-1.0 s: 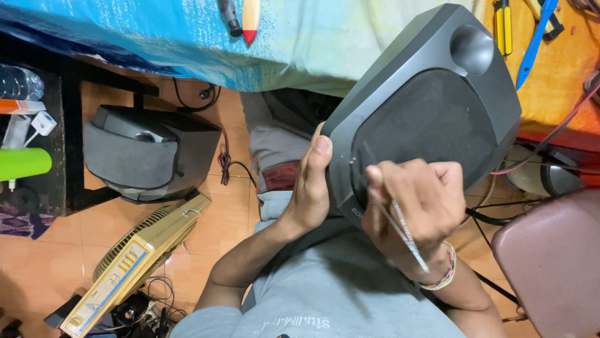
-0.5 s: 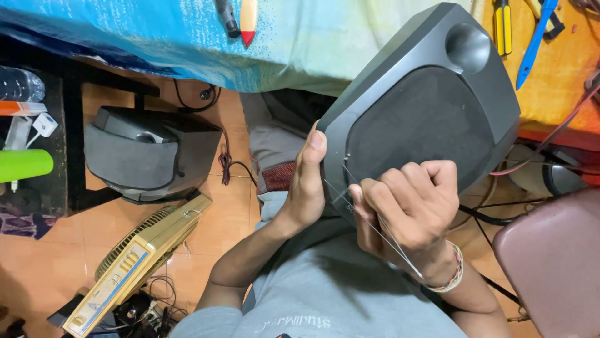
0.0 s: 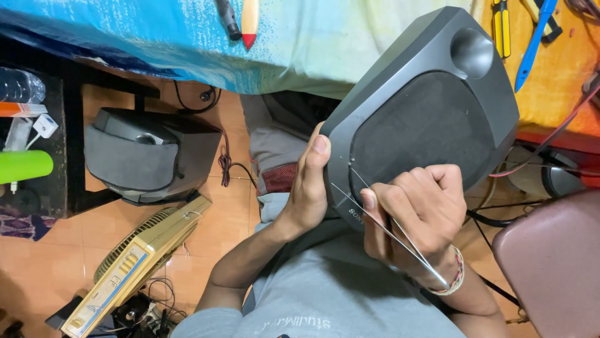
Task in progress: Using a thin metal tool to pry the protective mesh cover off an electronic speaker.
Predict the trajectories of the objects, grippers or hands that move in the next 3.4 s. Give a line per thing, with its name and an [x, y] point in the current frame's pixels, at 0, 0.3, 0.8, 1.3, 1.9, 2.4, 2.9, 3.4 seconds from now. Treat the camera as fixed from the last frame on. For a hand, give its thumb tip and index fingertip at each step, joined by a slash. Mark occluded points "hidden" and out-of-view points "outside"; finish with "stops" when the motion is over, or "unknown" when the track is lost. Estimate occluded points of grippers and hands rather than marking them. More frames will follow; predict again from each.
metal tweezers: [394, 235] [377, 232] [397, 223] [379, 226] [398, 225] [419, 189] [427, 206] [349, 230]
left hand: [322, 137]/[341, 151] [322, 139]/[331, 162] [322, 137]/[347, 145] [324, 140]/[353, 139] [324, 140]/[353, 132] [328, 143]/[358, 130] [312, 120]/[350, 120] [302, 112]/[358, 108]
right hand: [372, 190]/[376, 206] [362, 181]/[374, 201] [374, 181]/[377, 188] [359, 174]/[377, 188] [370, 179]/[380, 187] [394, 153]/[397, 165] [392, 171]/[393, 174] [318, 187]/[329, 183]

